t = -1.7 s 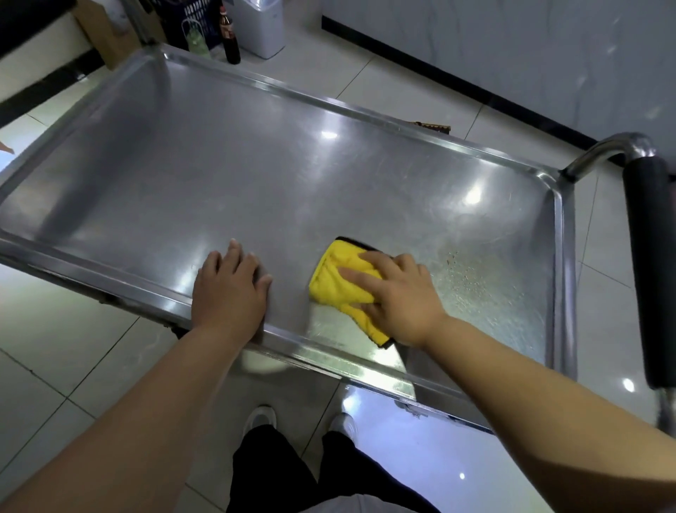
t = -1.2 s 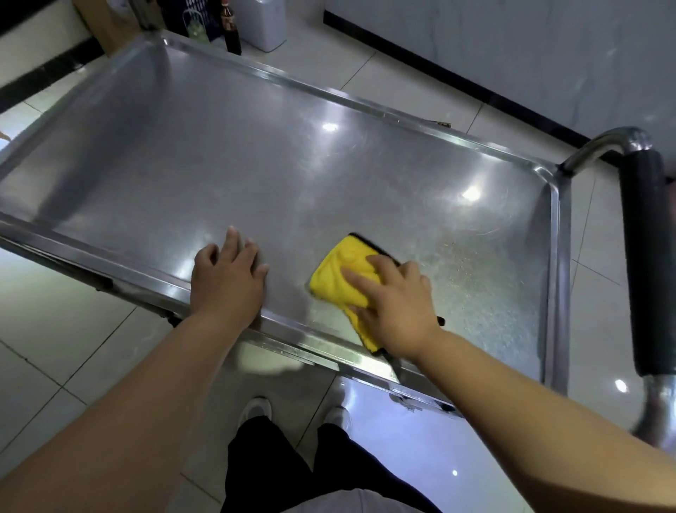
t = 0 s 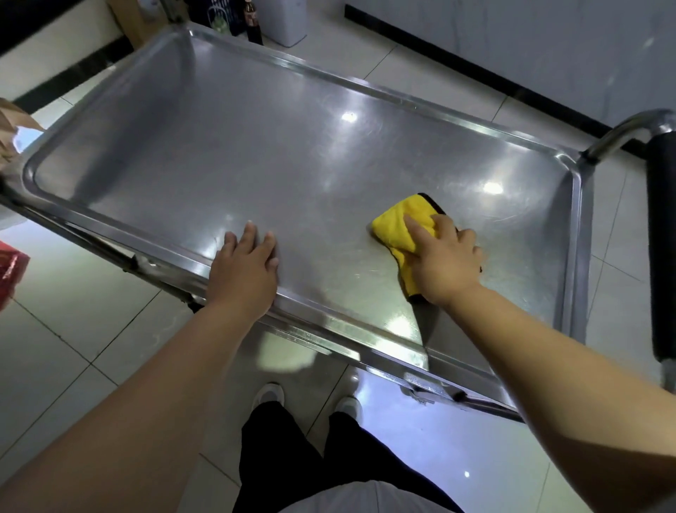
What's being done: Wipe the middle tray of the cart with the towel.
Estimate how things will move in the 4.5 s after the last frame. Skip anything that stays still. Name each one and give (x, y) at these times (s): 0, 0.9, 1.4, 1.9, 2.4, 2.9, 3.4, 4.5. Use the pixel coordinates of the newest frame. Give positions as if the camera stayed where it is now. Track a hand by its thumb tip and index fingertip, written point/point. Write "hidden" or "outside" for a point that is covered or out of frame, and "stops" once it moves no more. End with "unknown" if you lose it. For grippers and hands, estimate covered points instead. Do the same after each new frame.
yellow towel with black trim: (412, 239) (393, 280) (457, 234) (425, 270) (442, 273) (482, 243) (475, 258) (502, 275)
left hand: (271, 255)/(268, 231) (304, 260)/(293, 240) (334, 265)/(332, 251) (345, 265)/(334, 258) (346, 262)/(346, 243) (356, 263)/(349, 246) (371, 267)/(348, 248) (367, 269)/(348, 243)
right hand: (414, 246)/(408, 210) (393, 309)/(382, 274) (462, 245)/(458, 209) (434, 288)/(420, 257) (440, 293)/(431, 260) (486, 255)/(481, 217) (477, 274)/(474, 238) (511, 301)/(506, 262)

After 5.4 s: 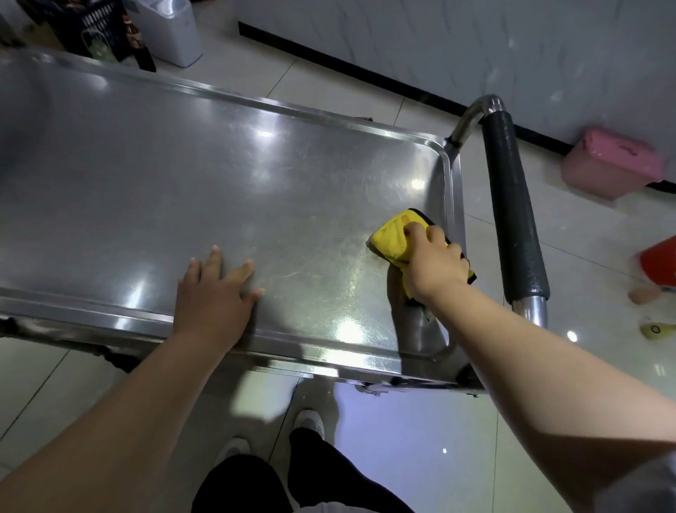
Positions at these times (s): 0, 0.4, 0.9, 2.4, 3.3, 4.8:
yellow towel with black trim: (407, 245) (373, 299) (402, 324) (328, 354) (357, 361) (385, 360)
left hand: (255, 290)/(246, 263) (249, 298)/(250, 274) (239, 313)/(251, 286) (218, 331)/(233, 309) (220, 336)/(232, 309) (219, 341)/(227, 303)
right hand: (419, 269)/(412, 230) (384, 321)/(372, 283) (408, 348)/(415, 305) (307, 394)/(345, 332) (343, 384)/(363, 321) (368, 380)/(403, 332)

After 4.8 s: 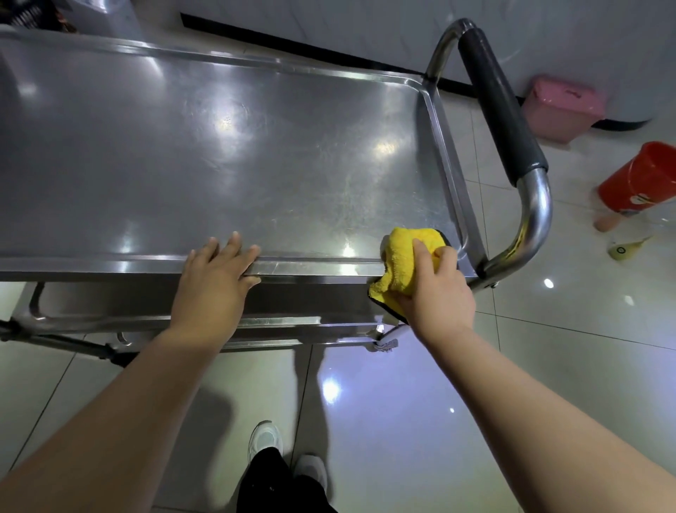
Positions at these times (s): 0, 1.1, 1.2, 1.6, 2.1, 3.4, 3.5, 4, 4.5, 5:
yellow towel with black trim: (409, 268) (359, 266) (329, 266) (307, 270) (264, 270) (188, 266) (187, 268) (135, 268) (141, 271) (93, 267)
left hand: (254, 269)/(253, 236) (261, 270)/(254, 235) (255, 271)/(254, 238) (185, 286)/(176, 259) (135, 278)/(131, 259) (97, 278)/(98, 258) (76, 280)/(61, 261) (23, 272)/(18, 257) (19, 279)/(5, 257) (22, 278)/(9, 256)
right hand: (396, 290)/(421, 238) (336, 303)/(362, 251) (299, 302)/(328, 249) (297, 314)/(309, 246) (255, 293)/(253, 236) (191, 293)/(179, 239) (183, 290)/(179, 238) (99, 280)/(117, 236) (126, 286)/(132, 240) (78, 288)/(72, 238)

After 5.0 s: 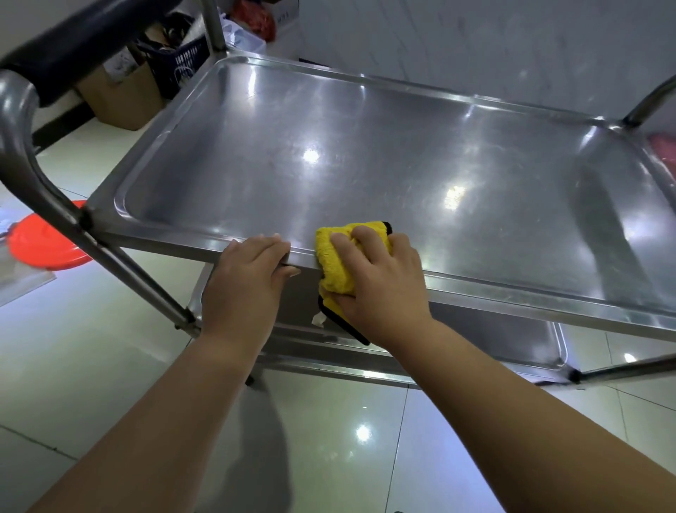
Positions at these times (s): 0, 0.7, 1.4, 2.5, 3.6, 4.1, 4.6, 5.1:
yellow towel with black trim: (351, 272) (376, 278) (345, 271) (243, 254) (238, 256) (183, 247) (168, 241) (214, 256)
left hand: (289, 273)/(283, 250) (292, 271)/(283, 246) (243, 270)/(242, 246) (175, 245)/(179, 238) (28, 181)/outside (36, 162)/outside (40, 165)/outside (40, 171)/outside
right hand: (333, 290)/(337, 240) (355, 296)/(367, 244) (323, 288)/(341, 237) (222, 265)/(241, 221) (215, 261)/(236, 205) (162, 258)/(166, 214) (165, 264)/(149, 207) (204, 268)/(196, 217)

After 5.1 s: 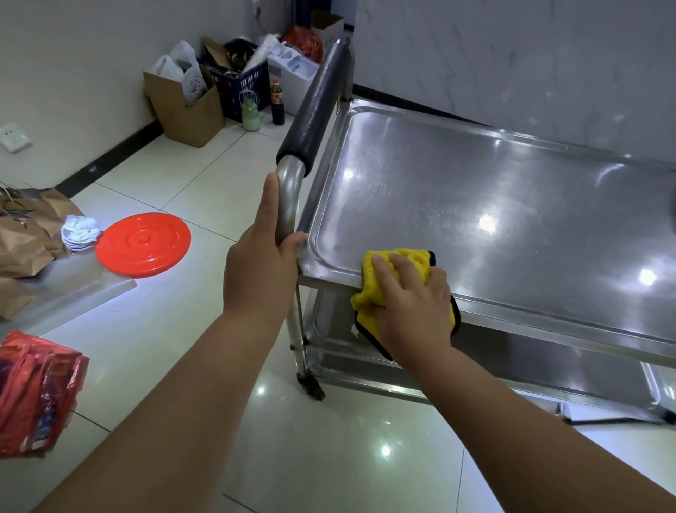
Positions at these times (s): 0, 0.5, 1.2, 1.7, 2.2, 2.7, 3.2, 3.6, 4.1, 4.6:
yellow towel with black trim: (393, 296) (343, 282) (352, 284) (456, 324) (361, 357) (162, 259) (143, 108) (178, 90) (208, 94) (259, 87)
left hand: (300, 230)/(265, 166) (298, 230)/(265, 167) (298, 232)/(264, 170) (295, 259)/(265, 193) (199, 319)/(194, 296) (31, 246)/(19, 228) (47, 96)/(47, 86) (98, 56)/(106, 50) (157, 41)/(167, 37) (234, 31)/(244, 30)
right hand: (379, 306)/(380, 261) (331, 303)/(328, 248) (340, 317)/(334, 256) (455, 327)/(444, 282) (345, 343)/(367, 276) (150, 241)/(159, 169) (127, 91)/(153, 46) (169, 76)/(204, 42) (204, 83)/(243, 60) (258, 78)/(284, 69)

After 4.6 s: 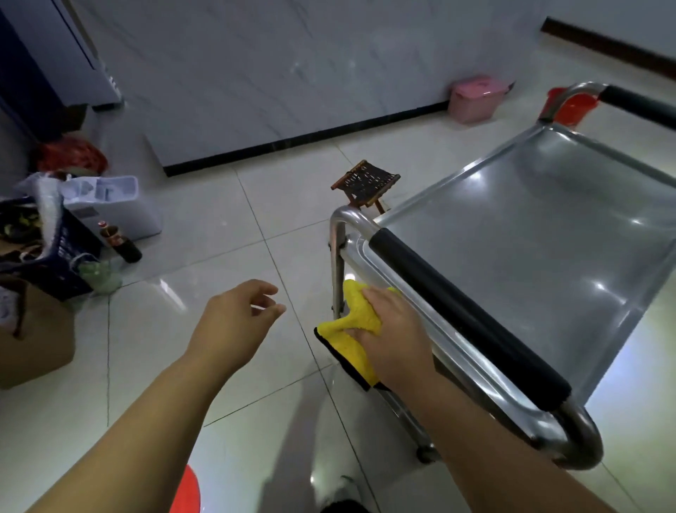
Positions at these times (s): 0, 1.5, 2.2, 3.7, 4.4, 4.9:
yellow towel with black trim: (356, 330) (372, 288) (373, 288) (361, 268) (390, 302) (430, 349)
left hand: (281, 300)/(277, 287) (342, 227)/(350, 215) (338, 230)/(343, 217) (335, 237)/(339, 228) (339, 260)/(344, 251) (363, 280)/(376, 273)
right hand: (348, 323)/(355, 292) (362, 287)/(388, 264) (360, 277)/(385, 264) (352, 262)/(359, 245) (376, 290)/(400, 278) (418, 336)/(452, 327)

